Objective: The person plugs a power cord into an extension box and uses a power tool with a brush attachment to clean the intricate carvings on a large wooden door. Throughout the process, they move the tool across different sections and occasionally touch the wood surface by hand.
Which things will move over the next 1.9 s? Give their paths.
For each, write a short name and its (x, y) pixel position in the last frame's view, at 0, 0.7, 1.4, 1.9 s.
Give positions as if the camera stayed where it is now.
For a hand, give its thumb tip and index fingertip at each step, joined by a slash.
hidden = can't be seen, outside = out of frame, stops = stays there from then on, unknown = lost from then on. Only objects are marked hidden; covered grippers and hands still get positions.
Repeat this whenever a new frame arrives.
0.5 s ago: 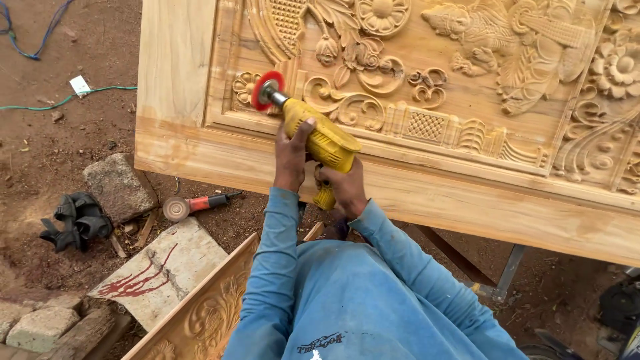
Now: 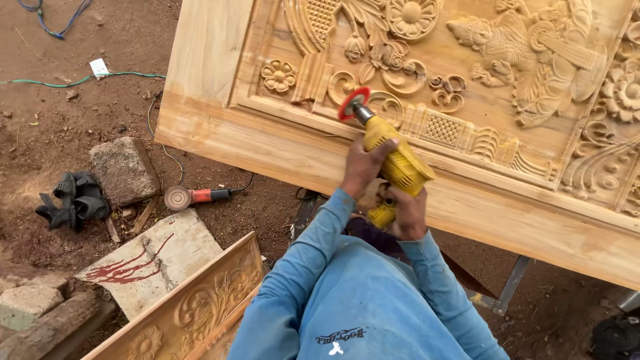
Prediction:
yellow power drill with red brush wheel: (395, 156) (460, 199) (360, 129) (302, 95)
left hand: (393, 140)/(383, 135) (477, 194)/(455, 184) (353, 113)/(343, 115) (295, 79)/(292, 84)
right hand: (385, 190)/(383, 174) (447, 230)/(449, 218) (368, 164)/(358, 148) (318, 130)/(308, 115)

